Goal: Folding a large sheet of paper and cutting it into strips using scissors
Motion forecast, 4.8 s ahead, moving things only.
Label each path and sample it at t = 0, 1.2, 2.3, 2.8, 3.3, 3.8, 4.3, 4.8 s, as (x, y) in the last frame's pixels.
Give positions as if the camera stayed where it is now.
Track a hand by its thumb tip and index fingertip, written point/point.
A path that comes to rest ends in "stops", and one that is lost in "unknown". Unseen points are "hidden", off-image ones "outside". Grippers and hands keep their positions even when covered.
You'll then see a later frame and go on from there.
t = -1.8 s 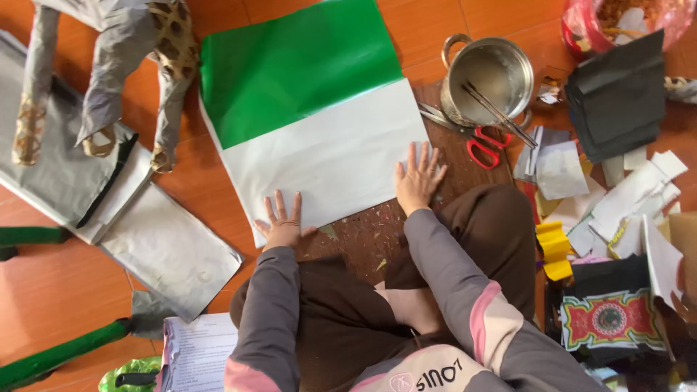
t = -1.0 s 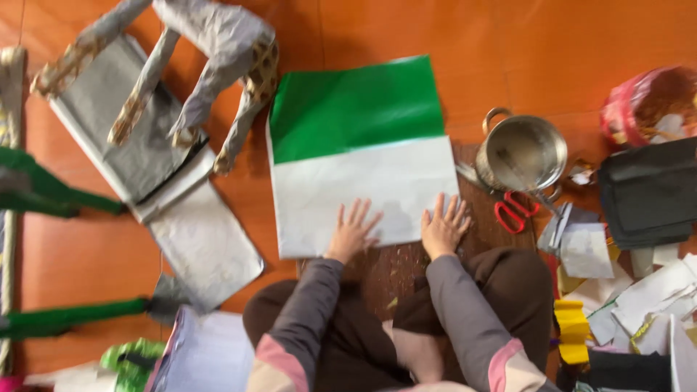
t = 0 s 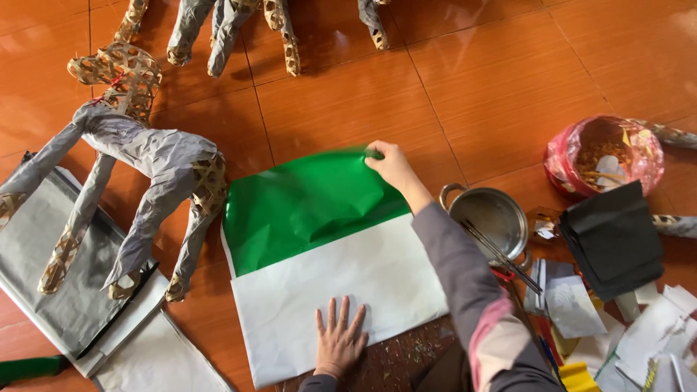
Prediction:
large green and white paper sheet: (332, 261) (348, 322) (333, 297) (336, 297) (343, 294) (346, 297) (332, 295) (338, 295)
left hand: (368, 334)/(363, 304) (312, 355)/(310, 342) (226, 279)/(231, 288) (238, 284)/(231, 289) (259, 339)/(250, 338) (284, 316)/(265, 296) (367, 276)/(358, 253) (337, 262)/(328, 239)
right hand: (365, 160)/(367, 157) (442, 276)/(431, 296) (426, 300)/(428, 290) (431, 309)/(436, 298) (436, 301)/(438, 294) (436, 303)/(444, 303) (422, 289)/(426, 289) (378, 246)/(378, 228)

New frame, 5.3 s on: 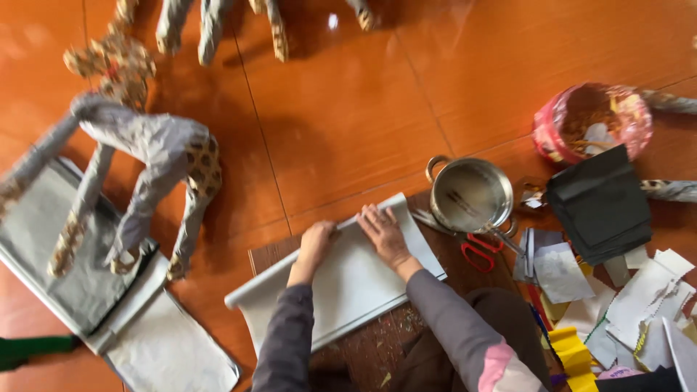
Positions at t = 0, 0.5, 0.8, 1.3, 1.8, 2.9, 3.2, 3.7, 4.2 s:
large green and white paper sheet: (343, 278) (353, 353) (375, 361) outside (314, 358) (339, 316) (344, 302) (340, 282) (342, 290)
left hand: (341, 234)/(334, 233) (321, 356)/(332, 338) outside/(259, 387) outside outside (298, 362)/(296, 338) (277, 342)/(237, 325) (268, 341)/(255, 331) (277, 351)/(243, 330)
right hand: (367, 228)/(354, 215) (382, 335)/(388, 330) (428, 344)/(421, 345) (371, 385)/(371, 381) (538, 333)/(527, 297) (400, 316)/(390, 287) (359, 333)/(362, 325) (359, 299)/(358, 295) (487, 273)/(488, 270)

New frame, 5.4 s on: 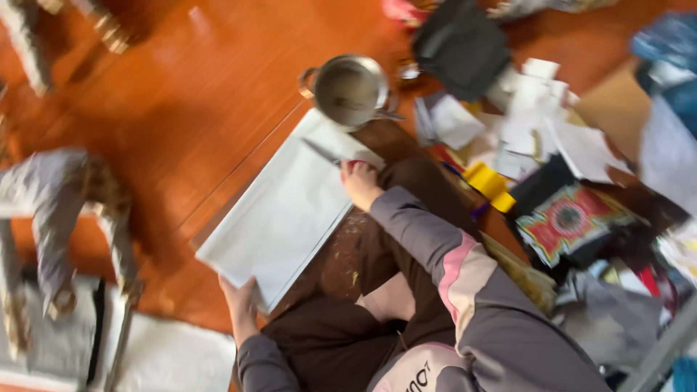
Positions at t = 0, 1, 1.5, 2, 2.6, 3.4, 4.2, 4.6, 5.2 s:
large green and white paper sheet: (285, 209) (287, 207) (281, 212) (282, 212) (282, 206) (283, 203) (278, 198) (273, 198) (272, 204)
black-handled pinking shears: hidden hidden hidden (413, 239) (442, 233) (430, 203) (290, 303) (278, 297) (272, 287)
left hand: (253, 275)/(219, 269) (243, 280)/(228, 279) (251, 284)/(244, 287) (255, 284)/(248, 287) (262, 282)/(256, 279) (269, 281)/(256, 278) (263, 283)/(245, 282) (257, 286)/(235, 282) (249, 283)/(215, 278)
right hand: (345, 175)/(343, 161) (518, 246)/(516, 246) (510, 240)/(516, 240) (425, 247)/(419, 238) (466, 245)/(452, 220) (451, 231)/(437, 205) (280, 307)/(293, 316) (266, 303)/(281, 311) (262, 298)/(275, 298)

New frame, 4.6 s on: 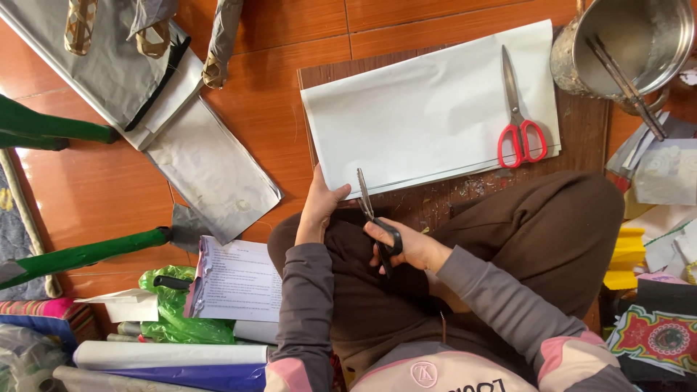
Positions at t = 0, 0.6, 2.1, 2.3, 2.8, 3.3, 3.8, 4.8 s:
large green and white paper sheet: (431, 109) (431, 118) (435, 122) (432, 124) (435, 129) (450, 126) (450, 126) (464, 122)
black-handled pinking shears: (375, 222) (370, 206) (357, 163) (355, 162) (348, 152) (348, 151) (455, 241) (447, 229)
left hand: (346, 183)/(323, 159) (343, 177)/(311, 144) (341, 160)/(311, 128) (339, 161)/(310, 131) (341, 164)/(314, 135) (295, 156)/(265, 131) (315, 152)/(299, 137) (392, 174)/(372, 165)
right hand: (365, 223)/(363, 232) (359, 212)/(361, 213) (335, 165)/(347, 171) (333, 169)/(344, 168) (313, 162)/(334, 125) (333, 169)/(340, 126) (444, 260)/(442, 212) (434, 242)/(439, 208)

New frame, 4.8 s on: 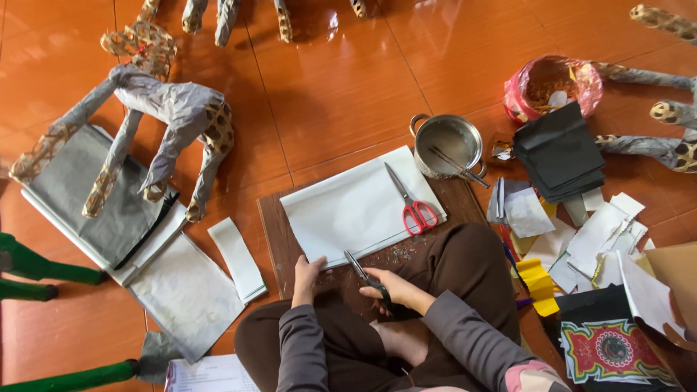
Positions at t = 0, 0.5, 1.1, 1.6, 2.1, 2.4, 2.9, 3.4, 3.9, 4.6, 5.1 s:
large green and white paper sheet: (363, 207) (359, 206) (356, 204) (355, 204) (352, 204) (347, 205) (348, 203) (351, 200) (360, 202) (370, 216) (370, 216)
black-handled pinking shears: (370, 282) (361, 299) (342, 280) (336, 269) (329, 255) (323, 251) (316, 227) (315, 218) (316, 222) (372, 277) (371, 268)
left hand: (328, 258)/(315, 257) (326, 260)/(306, 251) (325, 260)/(306, 250) (325, 260)/(303, 248) (316, 247)/(290, 230) (312, 247)/(287, 229) (312, 244)/(287, 224) (311, 245)/(285, 225) (316, 241)/(292, 226) (242, 281)/(218, 266) (300, 252)/(291, 249)
right hand: (360, 291)/(363, 270) (357, 307)/(360, 291) (333, 283)/(339, 275) (327, 273)/(332, 263) (319, 260)/(327, 249) (315, 254)/(318, 242) (304, 230)/(316, 219) (301, 222)/(311, 207) (304, 228)/(311, 206) (364, 293)/(365, 262) (361, 278)/(368, 256)

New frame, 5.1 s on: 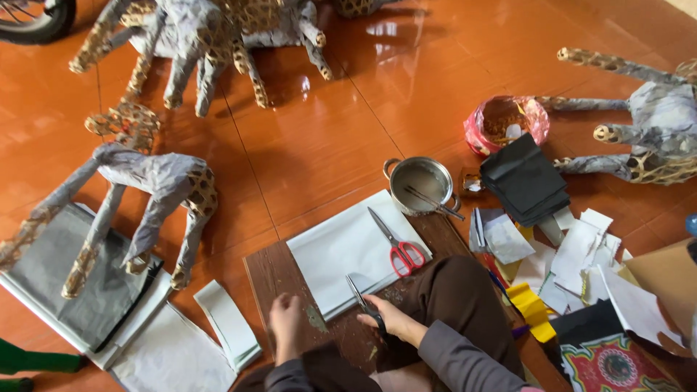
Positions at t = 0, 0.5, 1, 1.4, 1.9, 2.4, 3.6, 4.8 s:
large green and white paper sheet: (357, 253) (360, 249) (359, 250) (358, 248) (355, 244) (346, 242) (339, 240) (333, 242)
black-handled pinking shears: (366, 306) (367, 307) (366, 306) (366, 305) (365, 310) (354, 323) (332, 290) (316, 267)
left hand: (295, 299)/(286, 297) (313, 304)/(306, 308) (318, 300)/(315, 304) (326, 294)/(316, 298) (333, 296)/(318, 289) (328, 295)/(313, 289) (316, 283)/(291, 269) (310, 278)/(286, 264)
right hand: (357, 316)/(362, 294) (357, 317)/(361, 295) (356, 318)/(361, 295) (356, 318)/(362, 295) (356, 320)/(356, 298) (349, 332)/(353, 316) (321, 299)/(325, 286) (302, 274)/(312, 254)

